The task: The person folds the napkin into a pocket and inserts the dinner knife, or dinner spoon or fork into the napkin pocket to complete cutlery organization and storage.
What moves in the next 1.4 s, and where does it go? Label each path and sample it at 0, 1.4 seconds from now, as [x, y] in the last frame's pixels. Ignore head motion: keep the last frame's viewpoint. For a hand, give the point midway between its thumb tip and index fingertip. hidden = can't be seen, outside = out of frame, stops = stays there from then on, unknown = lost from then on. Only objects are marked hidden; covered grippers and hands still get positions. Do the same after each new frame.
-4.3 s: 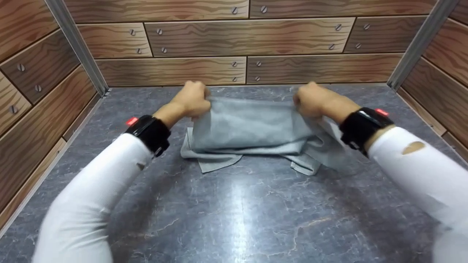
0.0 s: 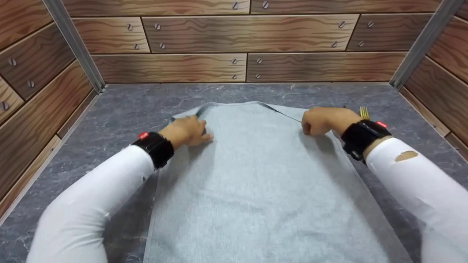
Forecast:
left hand: [214, 136] [222, 117]

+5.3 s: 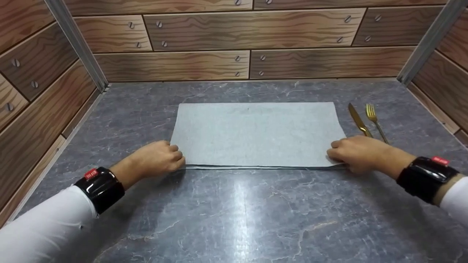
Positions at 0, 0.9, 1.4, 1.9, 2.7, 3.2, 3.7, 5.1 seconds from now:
light gray cloth napkin: [257, 134] [258, 136] [259, 136] [258, 136] [259, 140] [259, 139] [262, 140] [260, 144]
left hand: [185, 163] [183, 170] [181, 170] [239, 173] [239, 175] [238, 173] [193, 167] [181, 188]

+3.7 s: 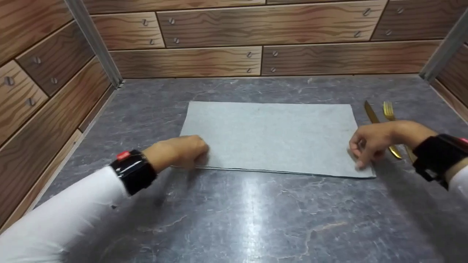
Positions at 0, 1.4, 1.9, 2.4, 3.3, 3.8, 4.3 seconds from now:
left hand: [202, 163] [190, 183] [263, 125] [273, 125] [222, 130] unknown
right hand: [364, 162] [376, 174] [290, 129] [273, 124] [348, 113] [351, 125] [354, 128]

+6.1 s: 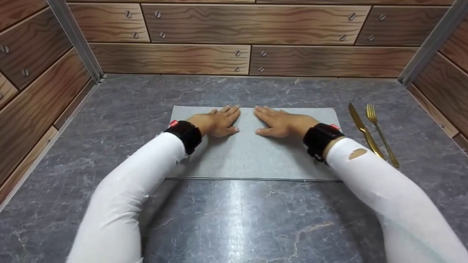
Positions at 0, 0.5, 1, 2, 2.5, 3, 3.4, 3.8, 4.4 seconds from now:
light gray cloth napkin: [256, 142] [256, 143] [256, 140] [260, 139] [302, 152] [285, 148] [256, 156] [264, 158] [281, 164]
left hand: [244, 124] [201, 125] [317, 188] [356, 181] [428, 209] unknown
right hand: [263, 125] [316, 116] [326, 115] [330, 93] unknown

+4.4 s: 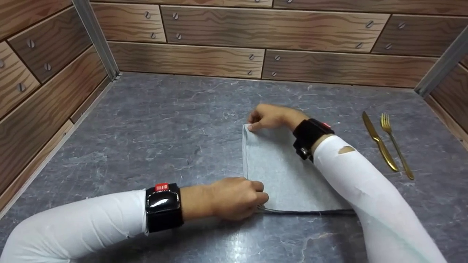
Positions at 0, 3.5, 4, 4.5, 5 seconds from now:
left hand: [262, 205] [268, 150] stops
right hand: [257, 133] [313, 134] [293, 132] [310, 134] [329, 154]

